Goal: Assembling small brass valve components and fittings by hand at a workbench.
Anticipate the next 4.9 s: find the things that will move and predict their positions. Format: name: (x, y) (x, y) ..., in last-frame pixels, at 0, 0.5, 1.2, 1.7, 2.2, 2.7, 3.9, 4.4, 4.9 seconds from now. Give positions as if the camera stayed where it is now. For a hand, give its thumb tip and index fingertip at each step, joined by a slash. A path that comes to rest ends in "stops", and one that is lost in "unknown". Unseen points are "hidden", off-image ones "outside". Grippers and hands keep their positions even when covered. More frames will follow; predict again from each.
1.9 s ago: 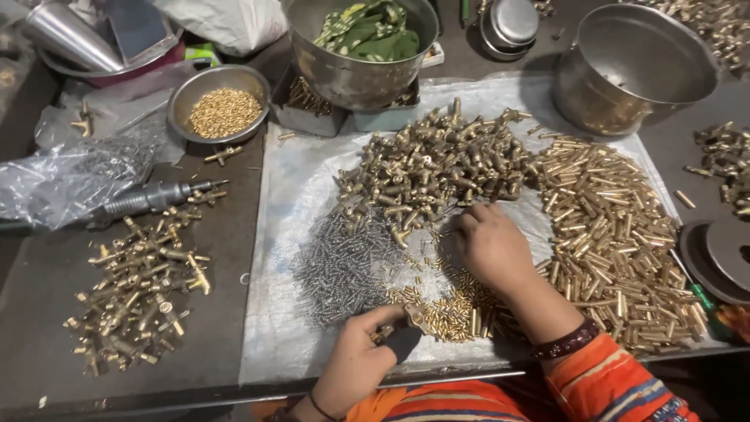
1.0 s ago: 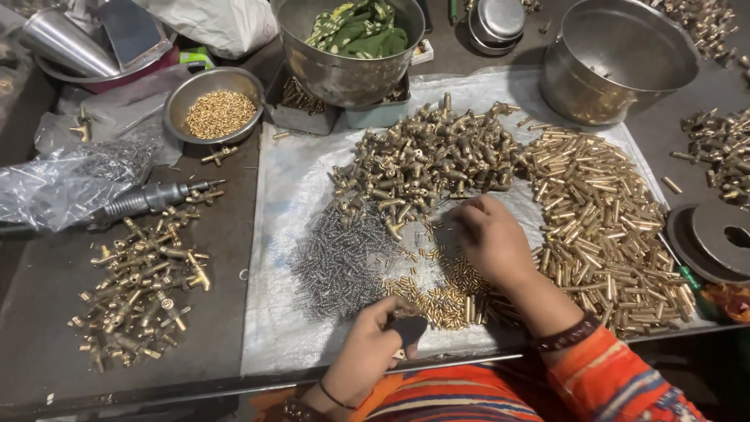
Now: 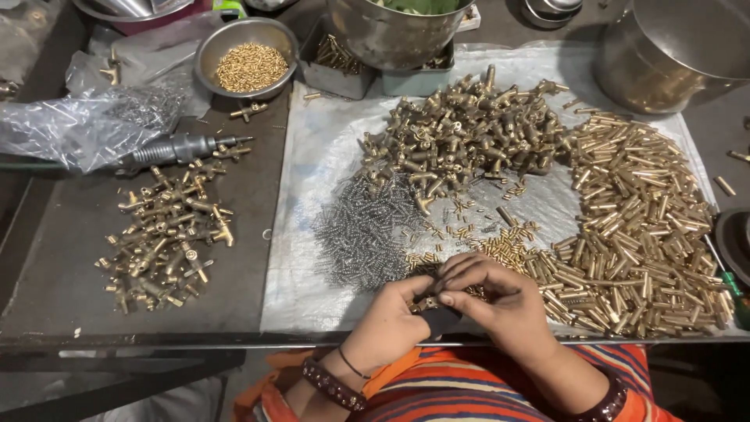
brass valve bodies: (427, 304) (434, 299) (435, 299) (435, 302) (430, 302) (416, 327) (416, 293) (433, 230) (448, 268)
left hand: (442, 320)/(457, 298) (450, 312)/(459, 295) (445, 314)/(458, 300) (442, 320)/(460, 302) (442, 319)/(453, 310) (438, 298)/(446, 308) (412, 263)/(428, 285) (426, 196)/(450, 219) (443, 218)/(461, 246)
right hand: (447, 300)/(449, 293) (508, 223)/(513, 208) (458, 283)/(449, 279) (456, 283)/(445, 277) (447, 298)/(437, 282) (444, 321)/(436, 289) (497, 226)/(494, 211) (494, 226)/(489, 215) (482, 263)/(484, 246)

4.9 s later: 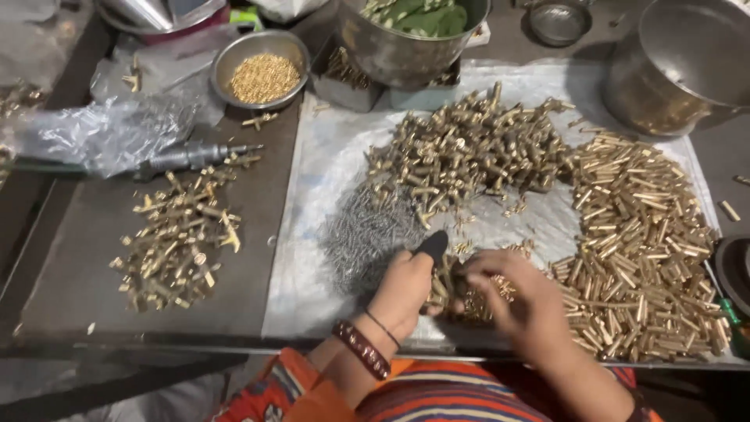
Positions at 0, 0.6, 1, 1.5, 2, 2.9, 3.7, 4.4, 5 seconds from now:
brass valve bodies: (441, 285) (440, 302) (232, 226) hidden hidden hidden hidden hidden hidden
brass valve bodies: hidden hidden hidden hidden (457, 247) (457, 266) (461, 275) (455, 301) (433, 270)
left hand: (438, 235)/(454, 264) (442, 272)/(454, 282) (247, 241)/(237, 222) (375, 215)/(387, 177) (456, 264)/(462, 243) (461, 284)/(475, 276) (462, 293)/(474, 283) (467, 280)/(473, 293) (437, 238)/(446, 272)
right hand: (474, 283)/(476, 267) (463, 297)/(469, 285) (508, 274)/(511, 262) (583, 195)/(589, 188) (508, 258)/(499, 239) (528, 237)/(534, 221) (488, 261)/(485, 254) (477, 289)/(478, 269) (521, 235)/(523, 225)

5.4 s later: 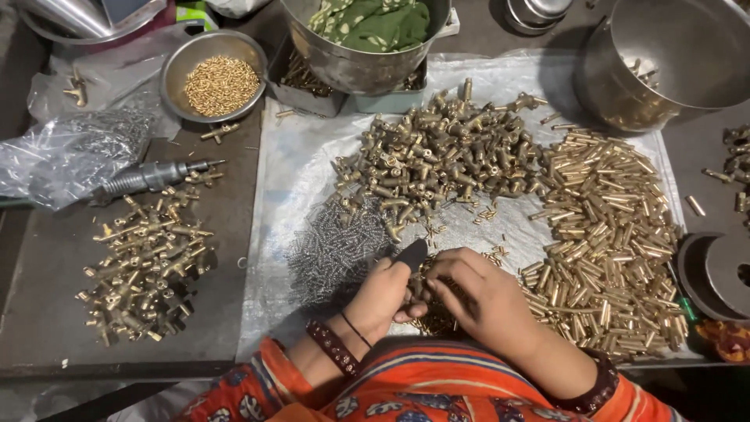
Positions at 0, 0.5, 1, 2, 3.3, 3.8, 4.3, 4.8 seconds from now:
brass valve bodies: (416, 290) (426, 303) (431, 291) (426, 277) (434, 282) (422, 318) (418, 293) (412, 289)
left hand: (409, 266)/(421, 277) (431, 275)/(445, 286) (429, 294)/(453, 283) (441, 295)/(439, 285) (434, 299)/(440, 295) (449, 295)/(451, 307) (421, 259)/(433, 295) (408, 259)/(425, 273)
right hand: (434, 286)/(433, 273) (507, 207)/(512, 195) (527, 202)/(531, 183) (436, 277)/(437, 265) (459, 289)/(455, 276) (450, 299)/(445, 280) (457, 242)/(459, 234) (428, 289)/(426, 277)

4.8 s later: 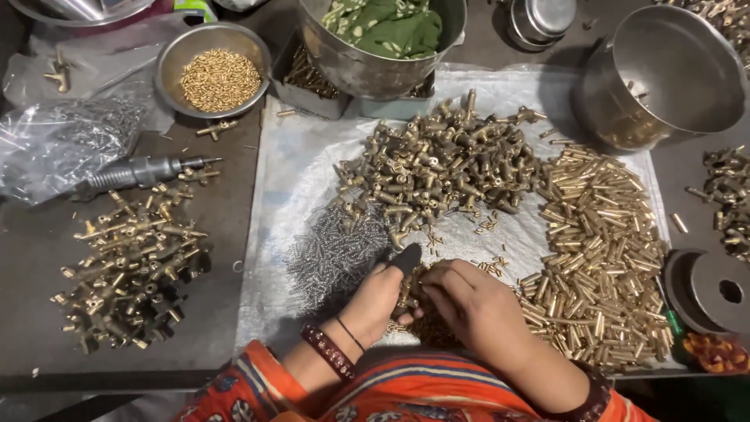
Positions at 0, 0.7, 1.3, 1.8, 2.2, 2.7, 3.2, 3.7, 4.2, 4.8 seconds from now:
brass valve bodies: (409, 294) (426, 312) (427, 296) (411, 266) (421, 282) (426, 295) (425, 302) (415, 295) (428, 295) (438, 327)
left hand: (406, 264)/(422, 279) (428, 296)/(446, 304) (427, 282)/(441, 287) (423, 278)/(431, 266) (426, 297)/(443, 283) (433, 310)/(445, 299) (429, 318)/(436, 307) (420, 307)/(428, 281) (433, 315)/(448, 300) (454, 306)/(461, 319)
right hand: (430, 295)/(428, 283) (514, 215)/(529, 195) (502, 221)/(520, 211) (438, 245)/(451, 228) (445, 246)/(449, 228) (442, 250)/(434, 238) (466, 245)/(472, 234) (448, 296)/(436, 285) (458, 311)/(448, 297) (542, 302)/(603, 267)

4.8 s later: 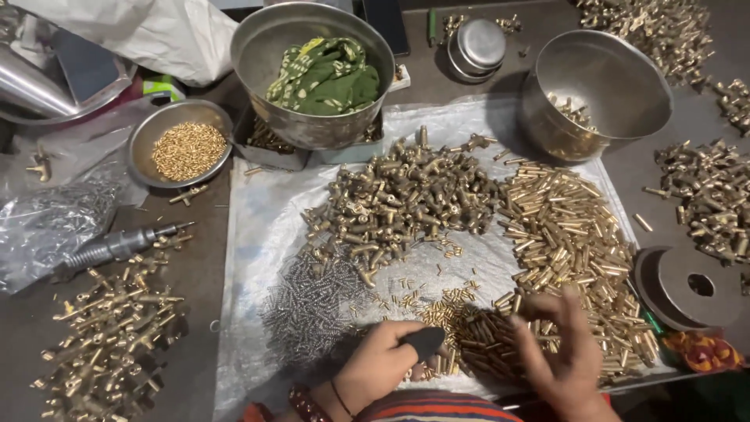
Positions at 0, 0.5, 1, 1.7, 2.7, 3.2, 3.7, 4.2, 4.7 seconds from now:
brass valve bodies: (423, 365) (410, 351) (424, 339) (415, 340) (440, 344) (429, 361) (420, 338) (412, 343) (402, 354)
left hand: (435, 341)/(445, 354) (421, 350)/(433, 339) (425, 362)/(437, 349) (429, 355)/(432, 349) (454, 362)/(464, 355) (445, 333)/(451, 355) (429, 300)/(442, 335) (423, 308)/(436, 322) (411, 309)/(428, 309)

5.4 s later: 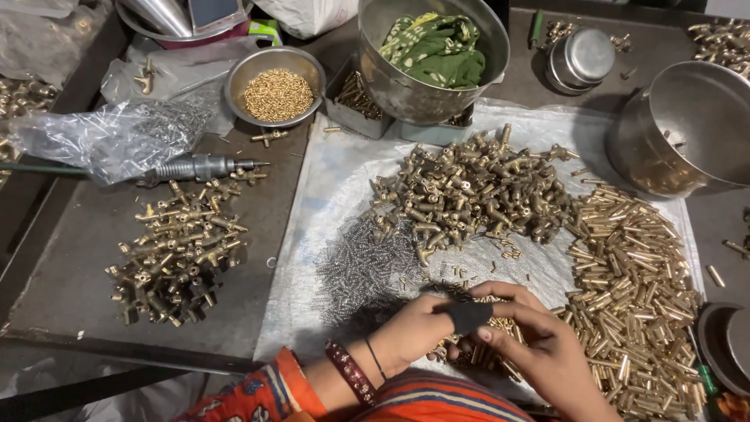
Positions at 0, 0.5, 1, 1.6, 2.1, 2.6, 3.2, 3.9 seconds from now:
brass valve bodies: (451, 341) (449, 349) (438, 316) (448, 265) (453, 274) (446, 289) (477, 320) (474, 315)
left hand: (471, 315)/(480, 327) (476, 320)/(482, 337) (452, 284)/(464, 308) (454, 227)/(471, 258) (462, 236)/(474, 272) (455, 248)/(468, 275) (494, 283)/(499, 315) (485, 263)/(497, 297)
right hand: (482, 337)/(475, 318) (479, 342)/(466, 323) (532, 285)/(533, 258) (519, 287)/(514, 268) (502, 277)/(495, 258) (504, 275)/(510, 263) (628, 325)/(647, 314) (501, 317)/(512, 304)

